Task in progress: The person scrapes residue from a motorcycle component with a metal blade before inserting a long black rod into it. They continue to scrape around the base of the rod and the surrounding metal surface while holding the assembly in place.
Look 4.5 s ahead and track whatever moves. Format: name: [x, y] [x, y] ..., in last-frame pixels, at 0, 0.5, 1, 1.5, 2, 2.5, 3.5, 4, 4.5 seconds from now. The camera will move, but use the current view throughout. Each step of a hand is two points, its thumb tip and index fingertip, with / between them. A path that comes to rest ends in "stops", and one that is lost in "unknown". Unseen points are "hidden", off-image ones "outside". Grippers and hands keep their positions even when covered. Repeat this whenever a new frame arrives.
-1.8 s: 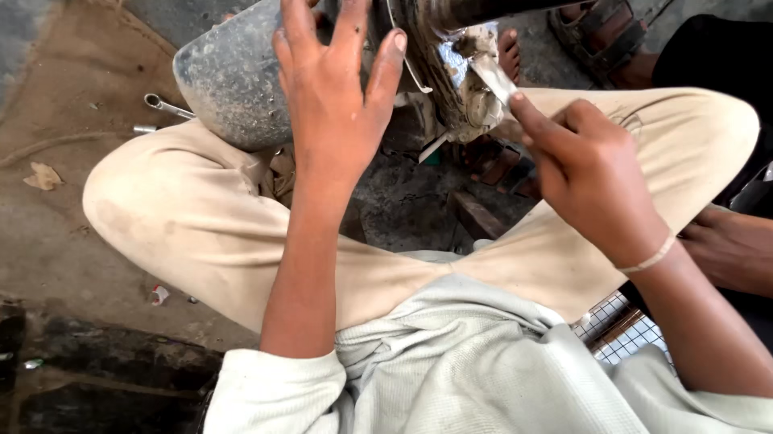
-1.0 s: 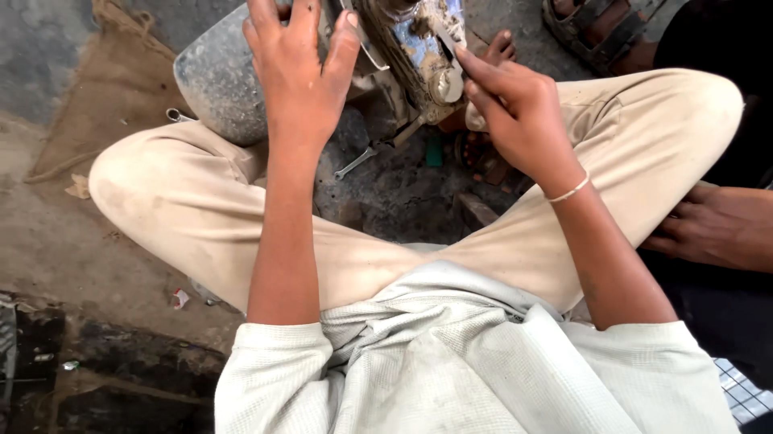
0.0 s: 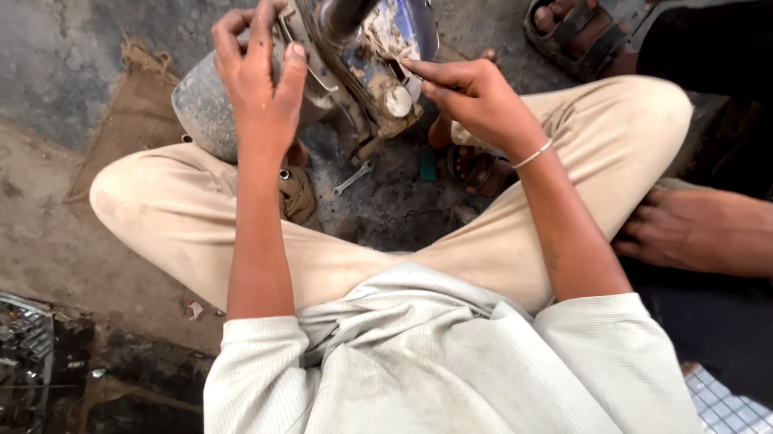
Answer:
flat metal scraper blade: [407, 70] [410, 86] [404, 85] [418, 89] [415, 87] [419, 85] [349, 92] [349, 86] [348, 84]
motorcycle fork assembly with black stem and fender: [324, 66] [325, 74] [322, 75] [320, 66] [322, 68] [313, 70] [299, 66] [304, 70] [306, 69]
left hand: [295, 53]/[274, 11] [297, 56]/[275, 13] [296, 54]/[274, 18] [288, 51]/[262, 5] [293, 50]/[267, 1] [290, 50]/[263, 15] [285, 45]/[263, 28] [284, 41]/[270, 44] unknown
right hand: [425, 88]/[408, 61] [442, 115]/[423, 92] [430, 117]/[413, 88] [455, 126]/[434, 96] [448, 125]/[426, 94] [468, 114]/[437, 90] [385, 125]/[364, 98] [389, 113]/[363, 90] [372, 127]/[362, 96]

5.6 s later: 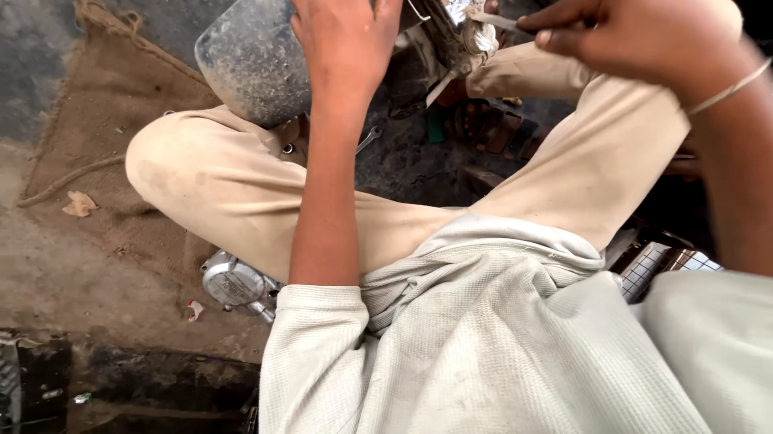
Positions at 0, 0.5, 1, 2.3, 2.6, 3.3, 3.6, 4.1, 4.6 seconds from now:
flat metal scraper blade: [501, 23] [488, 21] [485, 28] [491, 36] [486, 21] [486, 32] [496, 7] [500, 51] [520, 70]
motorcycle fork assembly with black stem and fender: [408, 22] [408, 26] [403, 30] [411, 32] [411, 28] [410, 19] [404, 14] [402, 7] [409, 4]
left hand: outside outside outside [399, 2]/outside unknown
right hand: [541, 43]/[530, 24] [528, 29]/[520, 16] [529, 55]/[517, 34] [544, 58]/[526, 43] [532, 42]/[523, 24] [529, 60]/[513, 35] [516, 57]/[509, 25] [531, 82]/[512, 56] [548, 102]/[525, 76]

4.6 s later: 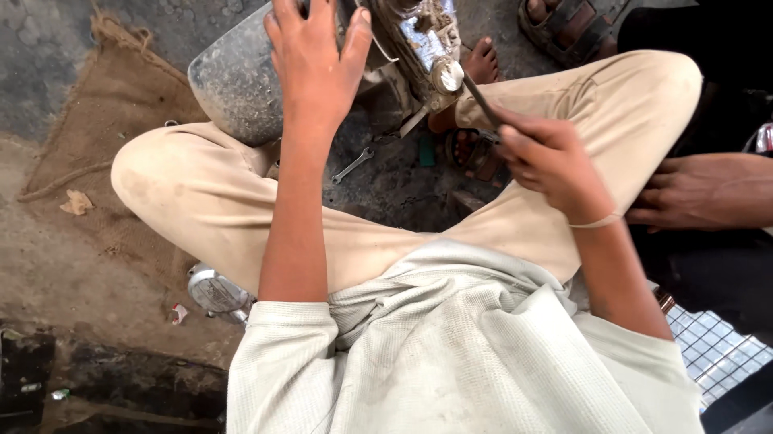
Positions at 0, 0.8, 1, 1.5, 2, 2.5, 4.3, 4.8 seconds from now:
flat metal scraper blade: [483, 105] [579, 61] [583, 67] [544, 73] hidden hidden hidden hidden
motorcycle fork assembly with black stem and fender: [379, 48] outside outside outside [366, 3] [368, 8] [366, 11] [367, 15]
left hand: [359, 23]/outside [354, 23]/outside [362, 21]/outside [364, 27]/outside [366, 31]/outside [373, 39]/outside [363, 44]/outside [361, 44]/[335, 0]
right hand: [508, 135]/[489, 109] [598, 72]/[586, 64] [600, 77]/[587, 71] [556, 79]/[542, 66] [478, 24]/[469, 15] [470, 29]/[449, 6] unknown

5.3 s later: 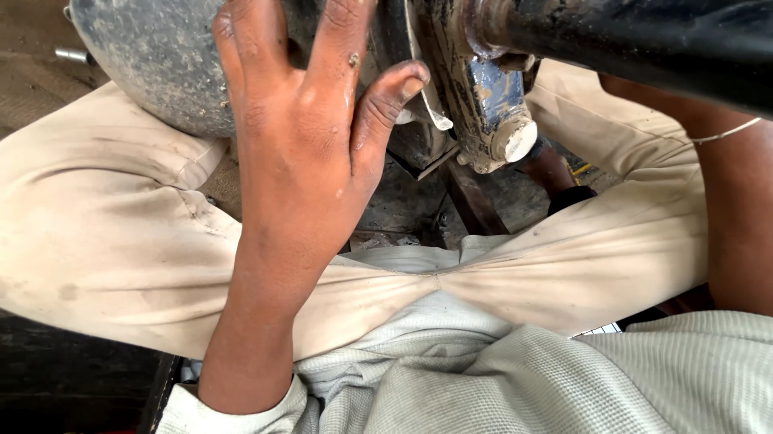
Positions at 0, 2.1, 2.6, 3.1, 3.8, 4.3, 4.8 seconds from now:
flat metal scraper blade: hidden hidden hidden [565, 101] [669, 55] [633, 28] [603, 5]
motorcycle fork assembly with black stem and fender: [435, 46] [436, 106] hidden hidden [411, 46] [429, 78] [411, 70]
left hand: [419, 75]/outside [350, 57]/[338, 91] unknown

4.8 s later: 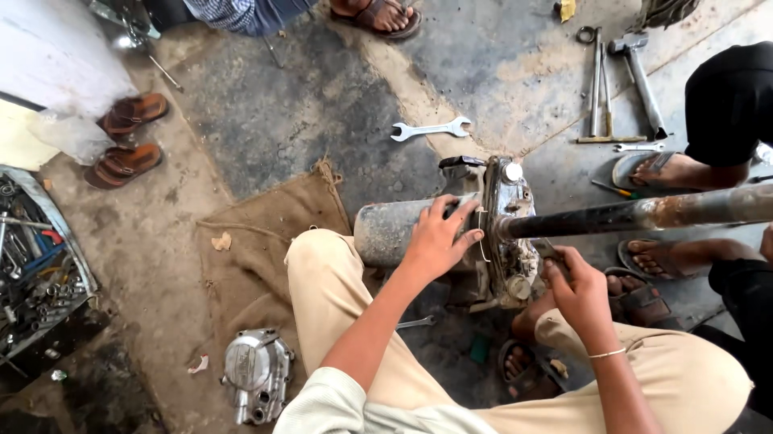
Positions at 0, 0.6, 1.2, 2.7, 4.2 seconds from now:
flat metal scraper blade: [547, 251] [553, 249] [555, 250] [582, 246] hidden
motorcycle fork assembly with black stem and fender: [486, 231] [485, 233] [487, 228] [475, 219] [489, 225]
left hand: [480, 235]/[474, 202] [477, 235]/[471, 204] [480, 232]/[472, 200] [470, 224]/[463, 187] [486, 224]/[482, 192]
right hand: [550, 262]/[553, 249] [554, 262]/[555, 253] [556, 260]/[560, 248] [572, 251]/[577, 253] [555, 273]/[569, 273]

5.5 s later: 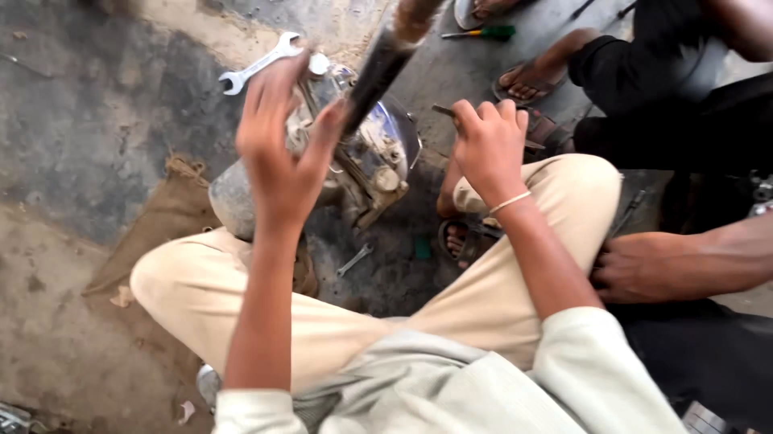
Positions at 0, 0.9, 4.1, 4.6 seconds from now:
flat metal scraper blade: [444, 111] [457, 98] hidden [410, 190]
motorcycle fork assembly with black stem and fender: [341, 151] [341, 170] [340, 159] [348, 155]
left hand: [352, 109]/[314, 67] [387, 133]/[364, 105] [358, 168]/[341, 153] [348, 153]/[327, 157]
right hand: [464, 127]/[460, 114] [466, 111]/[468, 103] [509, 190]/[502, 183] [439, 209]/[420, 186]

